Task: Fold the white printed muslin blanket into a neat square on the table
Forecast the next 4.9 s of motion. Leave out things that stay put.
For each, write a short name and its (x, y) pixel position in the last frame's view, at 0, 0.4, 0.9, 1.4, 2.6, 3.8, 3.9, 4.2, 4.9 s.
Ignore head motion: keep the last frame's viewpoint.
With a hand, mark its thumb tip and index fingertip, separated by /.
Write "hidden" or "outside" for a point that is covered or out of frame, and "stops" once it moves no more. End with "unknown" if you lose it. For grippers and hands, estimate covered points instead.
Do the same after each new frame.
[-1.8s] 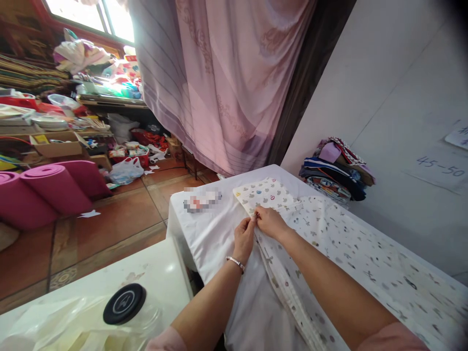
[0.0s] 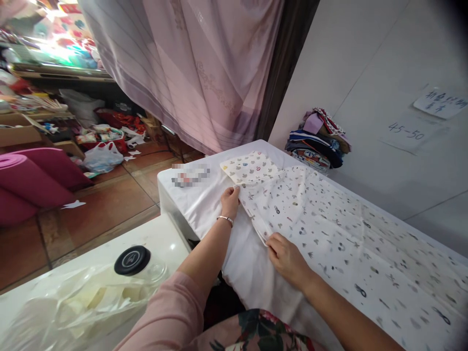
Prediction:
white printed muslin blanket: (355, 242) (352, 238) (353, 236) (350, 232) (349, 253) (414, 291) (416, 290) (422, 289) (452, 312)
right hand: (273, 247)/(268, 252) (274, 250)/(264, 245) (253, 226)/(250, 221) (252, 216)/(250, 218) (323, 300)/(312, 290) outside outside outside/(452, 333) outside

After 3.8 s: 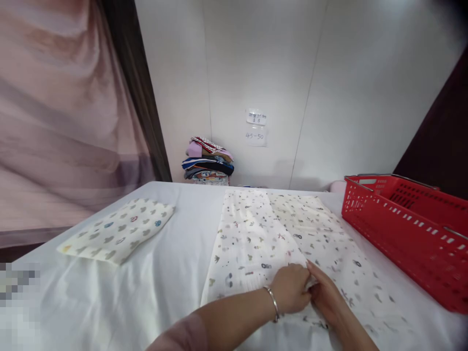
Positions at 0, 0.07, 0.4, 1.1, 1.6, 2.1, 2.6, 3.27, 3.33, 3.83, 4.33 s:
white printed muslin blanket: (274, 244) (274, 243) (273, 240) (295, 240) (299, 241) (292, 244) (289, 245) (284, 248) (283, 249) (278, 252) (250, 266)
left hand: (309, 297)/(310, 282) (306, 299)/(308, 285) (286, 302)/(289, 281) (272, 296)/(279, 286) (259, 277)/(267, 279) (246, 294)/(255, 295) (241, 300)/(248, 300) (215, 278)/(215, 275) (211, 276)/(211, 274) (203, 275)/(209, 271) (178, 247)/(186, 238)
right hand: (305, 267)/(301, 262) (305, 268)/(300, 262) (299, 262)/(294, 255) (374, 277)/(371, 272) (396, 262)/(393, 253) (391, 292)/(398, 298) (392, 310)/(404, 316) (375, 324)/(382, 324) (371, 325)/(380, 329) (368, 331)/(380, 342) outside

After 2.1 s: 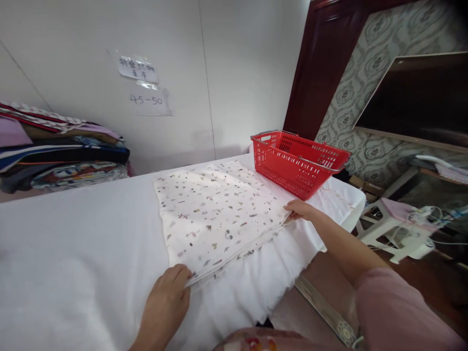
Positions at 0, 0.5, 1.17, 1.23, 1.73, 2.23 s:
white printed muslin blanket: (218, 213) (216, 215) (211, 220) (210, 221) (205, 227) (174, 259)
left hand: (178, 286)/(190, 279) (175, 295)/(184, 289) (128, 304)/(128, 299) (120, 306)/(120, 304) (104, 315)/(115, 303) (11, 325)/(35, 297)
right hand: (283, 208)/(286, 210) (285, 218)/(289, 218) (278, 232)/(281, 229) (276, 234)/(280, 233) (275, 239)/(280, 241) (204, 347)/(197, 332)

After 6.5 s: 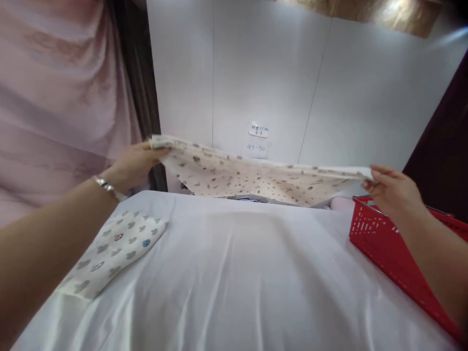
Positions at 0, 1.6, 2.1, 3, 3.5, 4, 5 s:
white printed muslin blanket: (256, 180) (249, 273) (245, 271) (245, 271) (243, 263) (243, 261) (248, 265)
left hand: (173, 149)/(174, 149) (119, 341)/(150, 314) (194, 286)/(194, 266) (216, 227)/(211, 220) (205, 210)/(196, 211) (204, 209)/(197, 207) (218, 223)/(213, 216)

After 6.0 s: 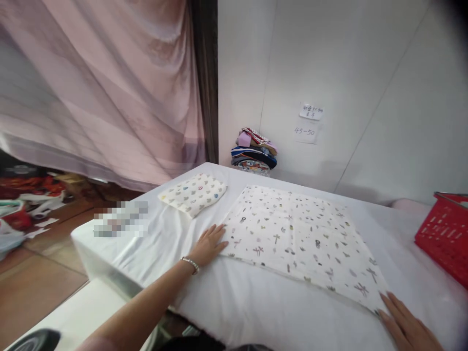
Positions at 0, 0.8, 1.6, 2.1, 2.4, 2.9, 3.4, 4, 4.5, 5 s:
left hand: (226, 241)/(226, 229) (239, 255)/(244, 251) (247, 261)/(250, 250) (249, 250)/(249, 250) (249, 246)/(251, 246) (249, 253)/(250, 256) (249, 248)/(251, 253) (266, 260)/(267, 258) stops

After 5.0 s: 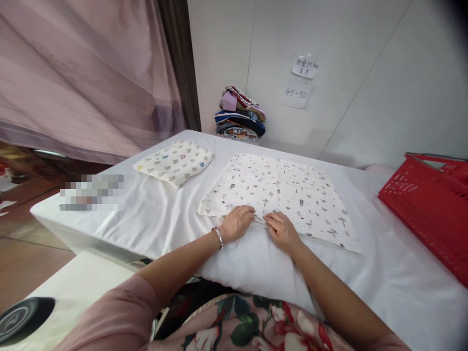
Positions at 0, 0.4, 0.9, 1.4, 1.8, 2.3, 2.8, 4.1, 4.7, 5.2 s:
left hand: (252, 219)/(255, 220) (252, 219)/(253, 222) (241, 219)/(243, 219) (226, 217)/(230, 216) (204, 216)/(207, 212) (197, 214)/(198, 213) (199, 209)/(198, 214) (203, 214)/(199, 214) (205, 208)/(203, 202) (202, 205)/(201, 200)
right hand: (270, 224)/(261, 219) (267, 223)/(260, 218) (267, 227)/(261, 223) (255, 220)/(247, 215) (243, 221)/(238, 218) (208, 217)/(206, 214) (210, 210)/(201, 208) (217, 206)/(208, 203) (215, 208)/(207, 206) (211, 210)/(203, 207)

